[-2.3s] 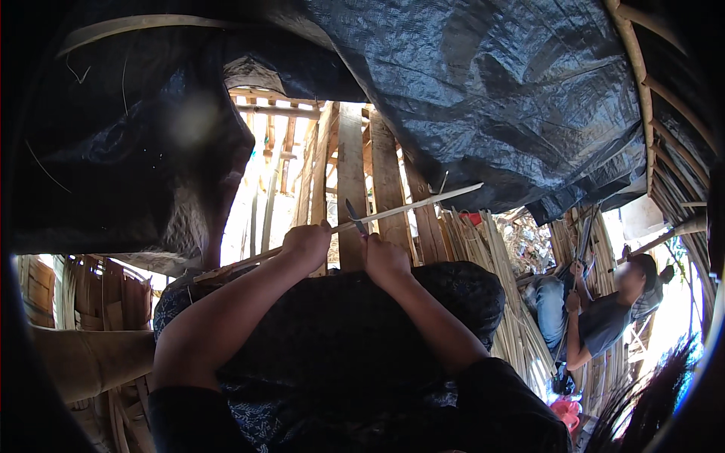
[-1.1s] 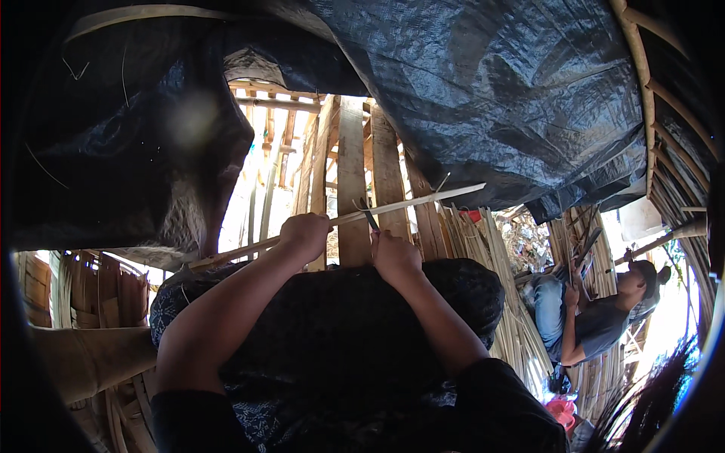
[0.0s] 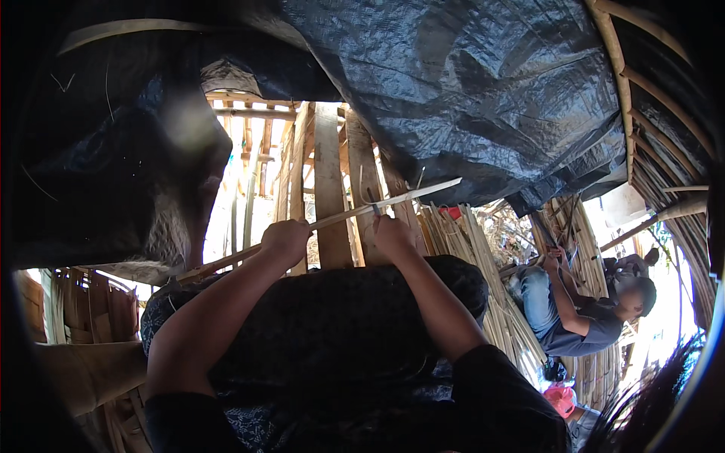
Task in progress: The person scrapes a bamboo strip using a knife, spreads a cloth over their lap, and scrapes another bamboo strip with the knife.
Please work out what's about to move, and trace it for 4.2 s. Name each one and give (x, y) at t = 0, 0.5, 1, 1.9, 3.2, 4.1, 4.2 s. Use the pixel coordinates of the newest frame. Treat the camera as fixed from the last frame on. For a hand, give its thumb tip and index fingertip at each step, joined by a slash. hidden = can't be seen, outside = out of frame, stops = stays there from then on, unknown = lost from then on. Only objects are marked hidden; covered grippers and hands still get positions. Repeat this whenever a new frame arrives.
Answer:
long pale bamboo strip: (328, 221) (320, 222) (325, 212) (351, 206) (314, 203) (454, 92) (453, 87)
knife with pink handle: (376, 208) (403, 209) (427, 200) (479, 133) (453, 162) (485, 136) (482, 131)
left hand: (310, 233)/(298, 232) (299, 237)/(288, 236) (280, 242)/(275, 221) (283, 214)/(277, 185) (252, 212)/(252, 207) (316, 213)/(309, 204) (317, 221)/(310, 211)
right hand: (372, 217)/(380, 230) (380, 233)/(389, 233) (423, 201)/(430, 204) (470, 141)/(468, 141) (454, 171)/(454, 173) (485, 114)/(486, 107) (482, 112)/(482, 107)

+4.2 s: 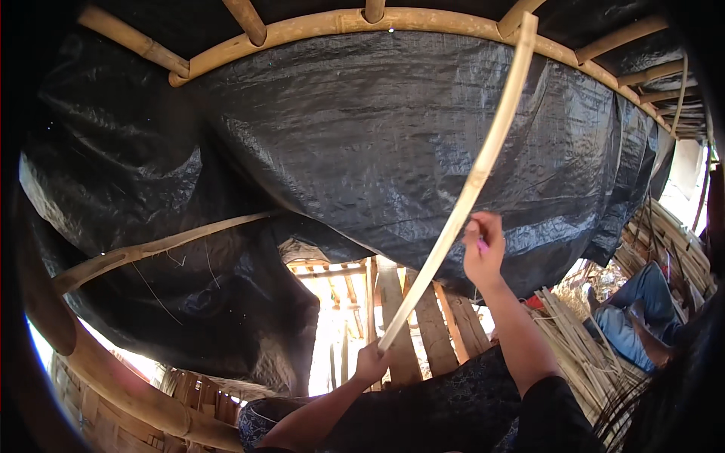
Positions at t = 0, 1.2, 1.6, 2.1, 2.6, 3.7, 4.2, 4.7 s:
long pale bamboo strip: (467, 202) (394, 221) (388, 236) (394, 250) (392, 262) (395, 269) (395, 258) (395, 258)
knife with pink handle: (480, 240) (405, 298) (397, 306) (407, 308) (413, 289) (410, 300) (400, 253) (401, 267)
left hand: (391, 350)/(386, 344) (412, 392)/(413, 394) (397, 348)/(393, 351) (404, 356)/(399, 358) (389, 361)/(384, 356) (392, 391)/(388, 388) (378, 264)/(377, 242) (380, 266)/(378, 262)
right hand: (472, 225)/(472, 220) (407, 286)/(406, 251) (405, 300)/(397, 268) (404, 308)/(409, 273) (405, 299)/(405, 295) (404, 305)/(411, 303) (415, 254)/(421, 251) (413, 267)/(422, 262)

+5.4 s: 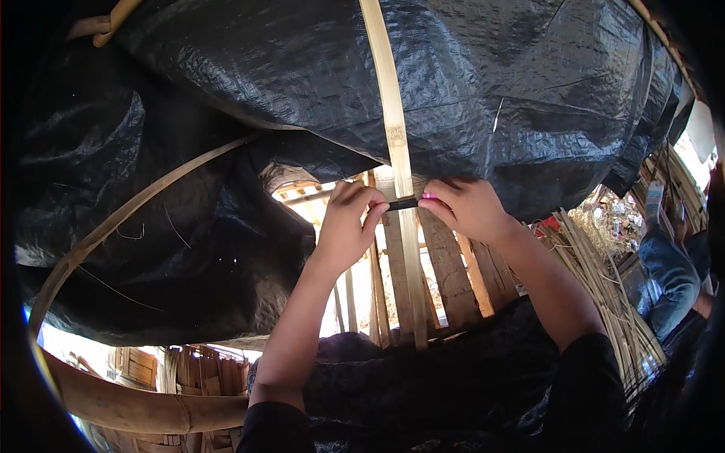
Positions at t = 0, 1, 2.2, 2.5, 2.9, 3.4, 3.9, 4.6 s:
knife with pink handle: (409, 203) (417, 279) (414, 229) (418, 238) (422, 288) (416, 226) (418, 260) (425, 291)
left hand: (383, 206)/(379, 203) (397, 283)/(395, 279) (391, 231)/(388, 227) (396, 241)/(393, 238) (401, 290)/(400, 289) (391, 228)/(389, 224) (399, 261)/(396, 258) (404, 291)/(403, 289)
right hand: (423, 203)/(435, 195) (433, 280)/(444, 273) (428, 231)/(442, 226) (432, 242)/(445, 236) (435, 288)/(446, 283) (429, 227)/(441, 222) (432, 263)/(444, 259) (436, 290)/(448, 287)

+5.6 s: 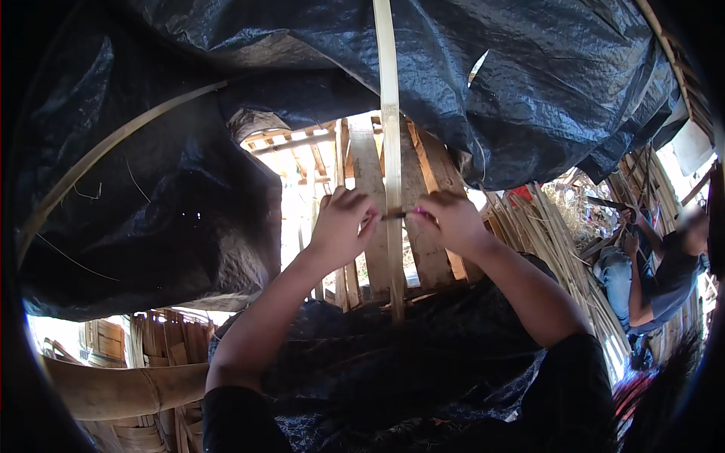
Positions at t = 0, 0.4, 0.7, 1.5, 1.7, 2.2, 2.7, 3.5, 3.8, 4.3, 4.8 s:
knife with pink handle: (400, 214) (405, 169) (402, 190) (395, 135) (397, 137) (404, 148) (400, 168) (399, 141) (402, 143) (403, 150) (400, 180)
left hand: (374, 220)/(371, 215) (383, 168)/(379, 166) (382, 189)/(377, 187) (371, 136)/(367, 136) (376, 137)/(372, 134) (381, 149)/(377, 148) (379, 167)/(377, 166) (375, 140)/(377, 138) (379, 140)/(379, 136) (380, 148)/(380, 145) (377, 181)/(378, 178)
right hand: (415, 216)/(425, 212) (416, 172)/(427, 169) (414, 195)/(423, 190) (410, 135)/(421, 129) (411, 138)/(422, 132) (415, 148)/(427, 147) (413, 168)/(423, 168) (414, 144)/(426, 138) (415, 146)/(427, 143) (416, 153)/(428, 153) (413, 182)/(422, 176)

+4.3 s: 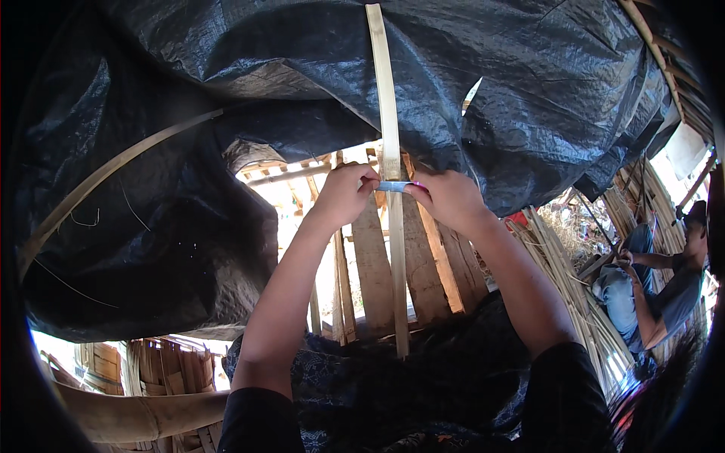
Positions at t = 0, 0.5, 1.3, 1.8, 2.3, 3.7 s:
knife with pink handle: (398, 186) (395, 215) (398, 193) (401, 203) (402, 209) (409, 203)
left hand: (374, 184)/(374, 181) (372, 217)/(373, 214) (376, 192)/(376, 188) (380, 202)/(378, 199) (382, 207)/(381, 206) (394, 203)/(391, 199)
right hand: (411, 189)/(422, 188) (408, 218)/(417, 211) (411, 195)/(422, 192) (412, 205)/(424, 204) (413, 212)/(422, 210) (419, 206)/(423, 201)

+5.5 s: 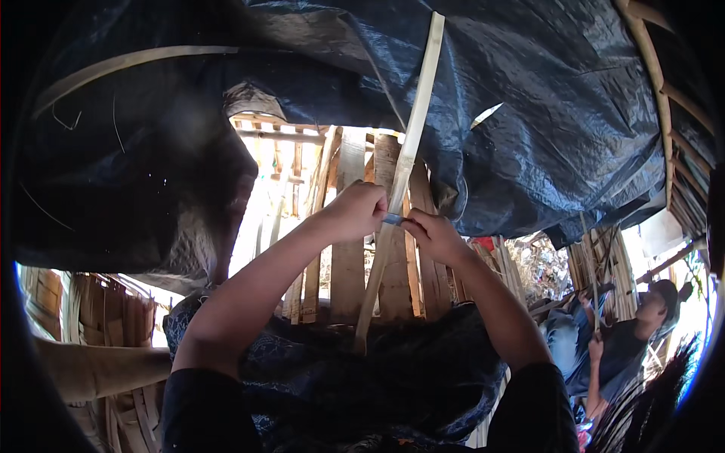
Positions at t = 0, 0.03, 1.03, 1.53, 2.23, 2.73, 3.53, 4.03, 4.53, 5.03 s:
knife with pink handle: (395, 219) (394, 218) (488, 186) (496, 180) (417, 198) (406, 197) (393, 212) (393, 214) (396, 211) (398, 206)
left hand: (383, 214)/(378, 209) (383, 213)/(377, 209) (337, 190)/(322, 187) (317, 206)/(304, 203) (295, 234)/(285, 229) (361, 268)/(359, 241) (374, 272)/(370, 271) (374, 272)/(373, 277) (373, 270)/(375, 272) (379, 271)/(372, 280)
right hand: (404, 225)/(407, 223) (404, 225)/(407, 223) (486, 191)/(484, 186) (489, 201)/(490, 204) (420, 208)/(428, 203) (422, 211)/(423, 203) (407, 221)/(413, 223) (407, 222)/(415, 224) (411, 216)/(417, 218) (411, 215)/(414, 215)

